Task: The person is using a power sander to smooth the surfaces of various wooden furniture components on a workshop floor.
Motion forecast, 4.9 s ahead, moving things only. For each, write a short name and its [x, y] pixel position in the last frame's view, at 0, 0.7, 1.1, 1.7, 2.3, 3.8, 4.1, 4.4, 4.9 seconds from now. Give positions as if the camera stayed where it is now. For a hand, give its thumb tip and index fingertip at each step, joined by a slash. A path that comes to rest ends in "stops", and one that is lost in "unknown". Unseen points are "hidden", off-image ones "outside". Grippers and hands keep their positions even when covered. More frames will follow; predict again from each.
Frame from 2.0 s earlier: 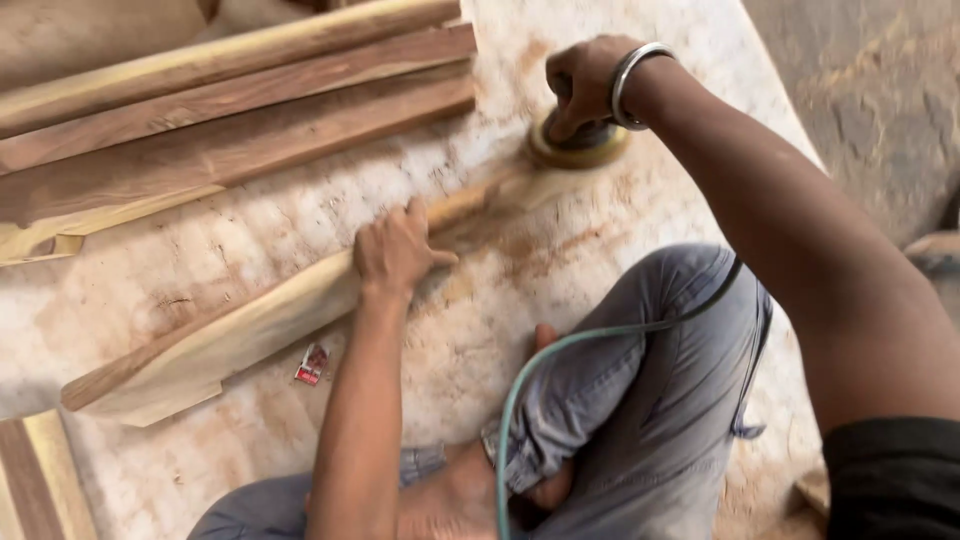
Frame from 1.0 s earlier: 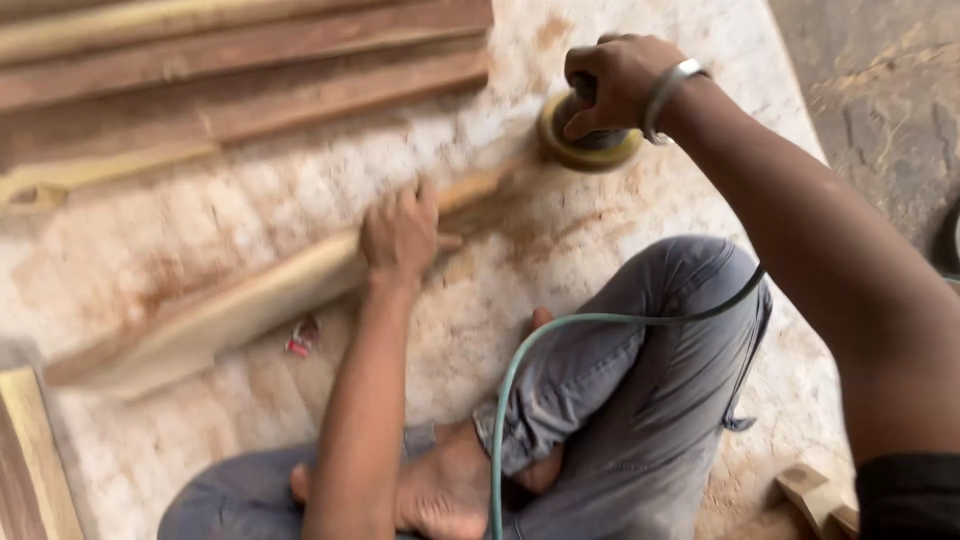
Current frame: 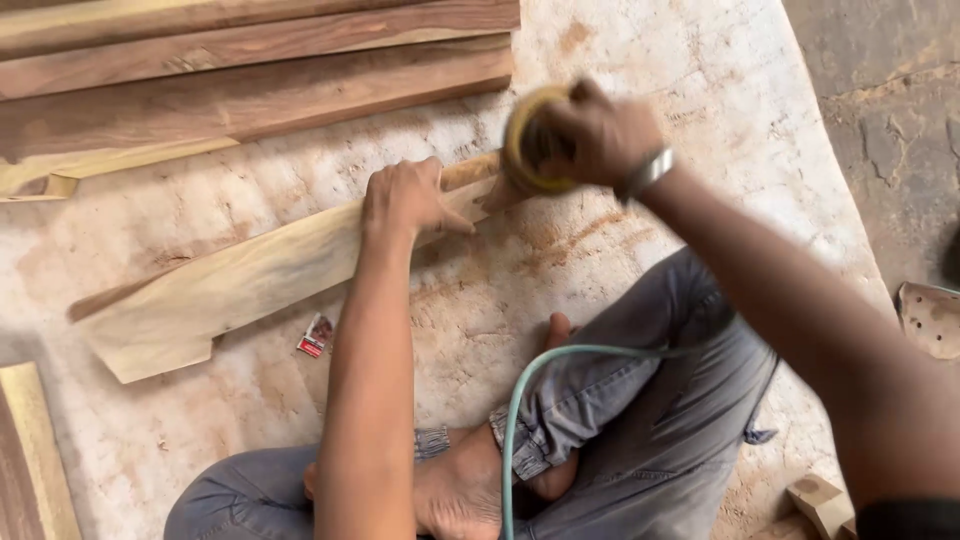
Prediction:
black and yellow orbital sander: [552, 139] [543, 144] [548, 135] [505, 218] [476, 157] [432, 181] [440, 180] [452, 220] [429, 184]
long tapered pale wooden furniture leg: [345, 246] [338, 263] [356, 244] [402, 232] [386, 231] [398, 236] [404, 241] [406, 236] [402, 247]
left hand: [473, 234]/[430, 191] [451, 214]/[428, 190] [451, 249]/[392, 210] [433, 255]/[372, 228] [430, 250]/[363, 227] [409, 259]/[337, 241] [408, 252]/[344, 240] [410, 256]/[342, 240] [392, 275]/[331, 245]
right hand: [541, 169]/[550, 124] [530, 170]/[543, 121] [526, 153]/[539, 98] [490, 246]/[492, 226] [457, 172]/[469, 126] [416, 196]/[426, 147] [424, 198]/[439, 150] [443, 248]/[445, 225] [404, 196]/[425, 153]

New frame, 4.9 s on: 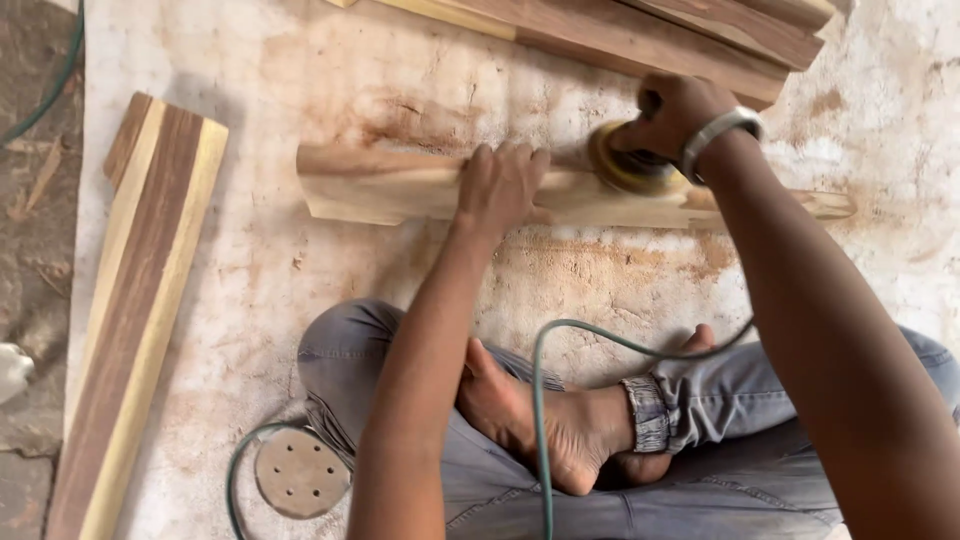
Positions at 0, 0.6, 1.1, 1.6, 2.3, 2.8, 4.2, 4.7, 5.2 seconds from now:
black and yellow orbital sander: [639, 147] [591, 140] [583, 181] [568, 146] [658, 198] [813, 287] [933, 392] [909, 313] [830, 379]
long tapered pale wooden furniture leg: [573, 193] [582, 174] [590, 206] [594, 196] [608, 194] [601, 216] [528, 353] [512, 320] [475, 352]
left hand: [549, 215]/[512, 163] [510, 169]/[490, 146] [505, 201]/[468, 159] [474, 168]/[466, 150] [495, 204]/[485, 150] [477, 218]/[481, 170] [449, 411]/[400, 376] [412, 382]/[371, 361] [435, 403]/[385, 367]
right hand: [613, 147]/[648, 119] [574, 160]/[604, 112] [570, 196]/[580, 153] [545, 139]/[568, 102] [652, 217]/[681, 164] [823, 298]/[860, 275] [939, 420]/outside [839, 235]/[871, 204] [849, 398]/[896, 352]

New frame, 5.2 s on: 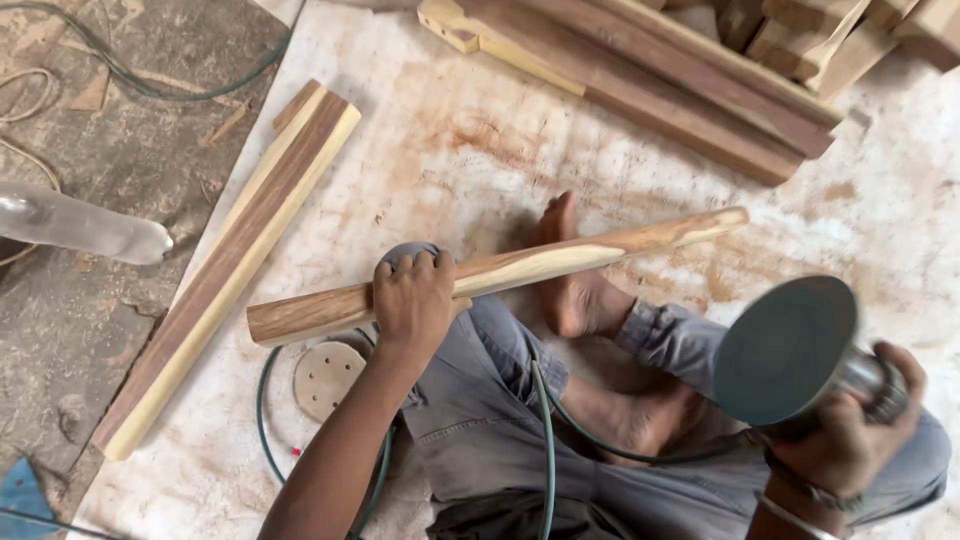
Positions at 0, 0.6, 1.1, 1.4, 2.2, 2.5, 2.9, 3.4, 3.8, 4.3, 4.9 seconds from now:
black and yellow orbital sander: [813, 368] [551, 305] [507, 274] [501, 254] [521, 291] [517, 264] [503, 181] [725, 144] [715, 190] [551, 256] [507, 247]
long tapered pale wooden furniture leg: [507, 272] [513, 266] [505, 258] [515, 255] [536, 318] [546, 288] [497, 265] [514, 286] [505, 276] [519, 249] [496, 242]
left hand: [465, 305]/[436, 262] [260, 302]/[287, 293] [266, 296]/[304, 314] [268, 292]/[309, 315] [280, 358]/[313, 308] [286, 378]/[314, 329] [264, 372]/[297, 330] [291, 365]/[317, 323] [281, 338]/[315, 308] [276, 291]/[316, 291] [281, 303]/[326, 296]
right hand: [827, 383]/[875, 349] [542, 337]/[578, 304] [497, 305]/[511, 283] [496, 280]/[506, 239] [510, 295]/[503, 274] [508, 269]/[490, 231] [513, 191]/[508, 130] [726, 155]/[775, 74] [722, 207]/[760, 128] [548, 294]/[566, 266] [504, 275]/[520, 236]

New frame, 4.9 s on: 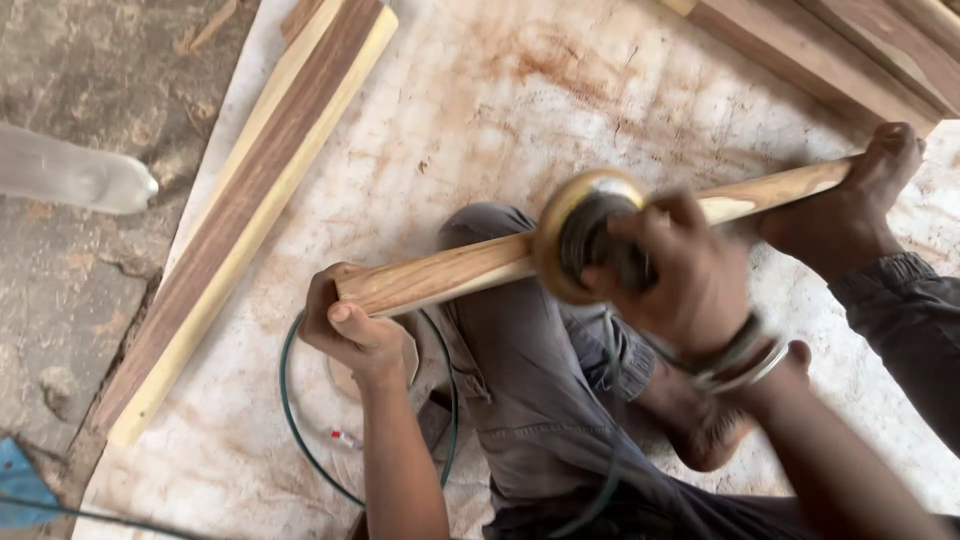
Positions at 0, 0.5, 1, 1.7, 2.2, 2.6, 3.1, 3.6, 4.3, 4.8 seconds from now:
black and yellow orbital sander: [598, 240] [598, 247] [586, 272] [552, 271] [518, 288] [537, 277] [526, 245] [530, 273] [521, 282] [514, 289]
long tapered pale wooden furniture leg: [600, 240] [649, 266] [631, 229] [663, 249] [653, 243] [642, 231] [633, 227] [645, 250] [634, 225] [615, 249]
left hand: [334, 307]/[371, 282] [380, 392]/[393, 318] [360, 292]/[391, 283] [402, 378]/[414, 317] [410, 358]/[416, 308] [381, 297]/[400, 282] [369, 287]/[400, 292] [418, 411]/[418, 336] [360, 307]/[398, 284] [379, 301]/[387, 302]
right hand: [590, 272]/[619, 229] [577, 262]/[569, 243] [572, 295]/[578, 289] [535, 276]/[517, 253] [519, 307]/[494, 269] [542, 317]/[521, 317] [514, 281]/[519, 244] [523, 311]/[490, 285] [522, 318]/[509, 319] [529, 331]/[508, 314]

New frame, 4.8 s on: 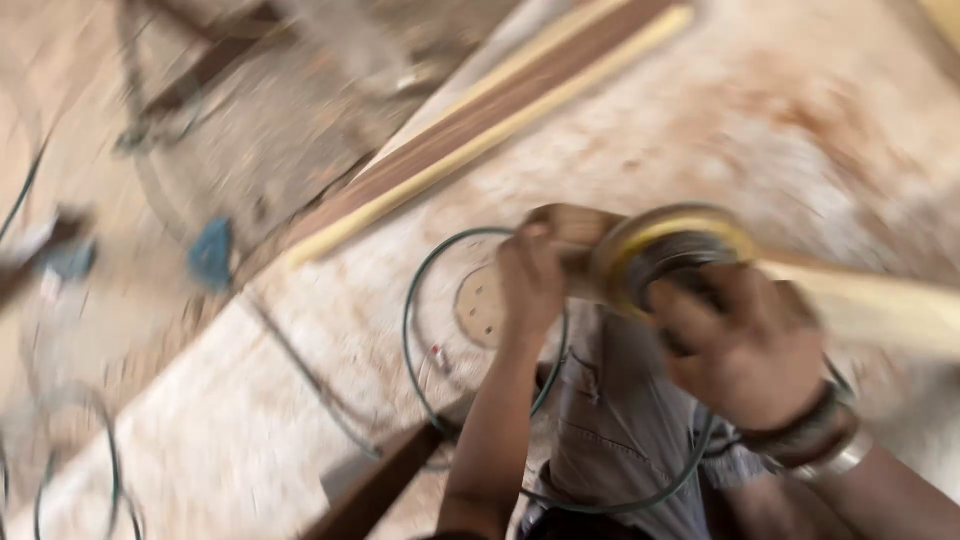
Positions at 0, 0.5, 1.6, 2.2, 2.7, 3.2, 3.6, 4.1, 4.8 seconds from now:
black and yellow orbital sander: [678, 274] [743, 251] [639, 271] [612, 284] [578, 283] [584, 246] [566, 230] [594, 227] [570, 282]
long tapered pale wooden furniture leg: [802, 297] [693, 349] [789, 313] [788, 342] [810, 325] [795, 284] [796, 286] [779, 306] [769, 312]
left hand: [547, 231]/[548, 238] [523, 275]/[545, 286] [513, 245]/[536, 244] [510, 312]/[545, 296] [523, 280]/[532, 283] [491, 257]/[524, 252] [490, 257]/[522, 251] [493, 279]/[501, 267] [536, 282]/[533, 279]
right hand: [668, 320]/[661, 292] [738, 239]/[727, 203] [619, 313]/[616, 283] [614, 297]/[591, 267] [582, 311]/[572, 264] [570, 282]/[556, 267] [561, 255]/[554, 212] [592, 238]/[573, 205] [568, 303]/[548, 273]

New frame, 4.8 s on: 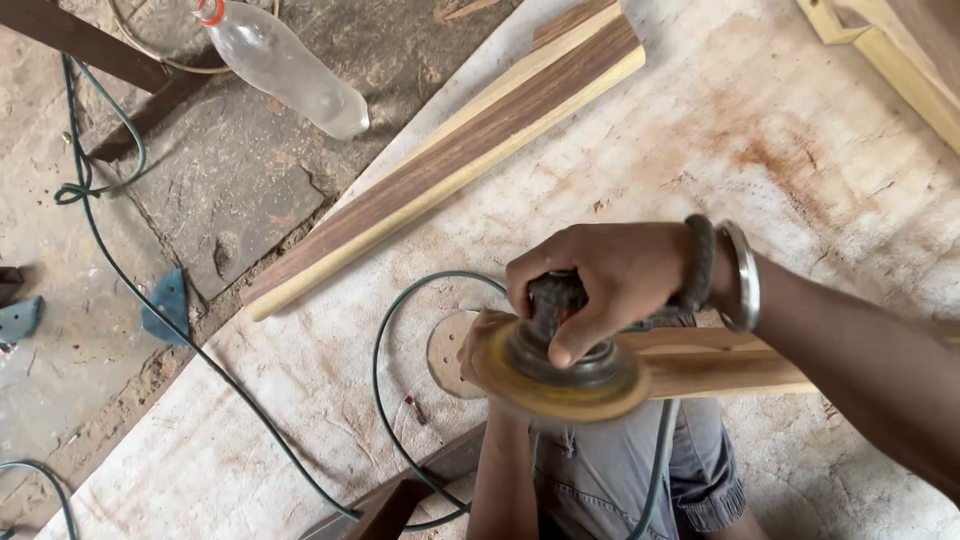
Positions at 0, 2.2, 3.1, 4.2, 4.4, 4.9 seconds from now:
black and yellow orbital sander: [561, 342] [554, 355] [586, 282] [531, 302] [563, 294] [572, 324]
long tapered pale wooden furniture leg: [762, 361] [785, 332] [841, 292] [819, 321] [788, 328] [748, 354]
left hand: [526, 332]/[522, 325] [517, 343]/[537, 314] [556, 300]/[533, 270] [578, 302]/[514, 251] [508, 315]/[524, 265] [555, 328]/[523, 307]
right hand: [560, 368]/[538, 330] [544, 400]/[517, 346] [557, 350]/[537, 319] [525, 330]/[476, 276] [561, 307]/[523, 255] [558, 336]/[536, 312]

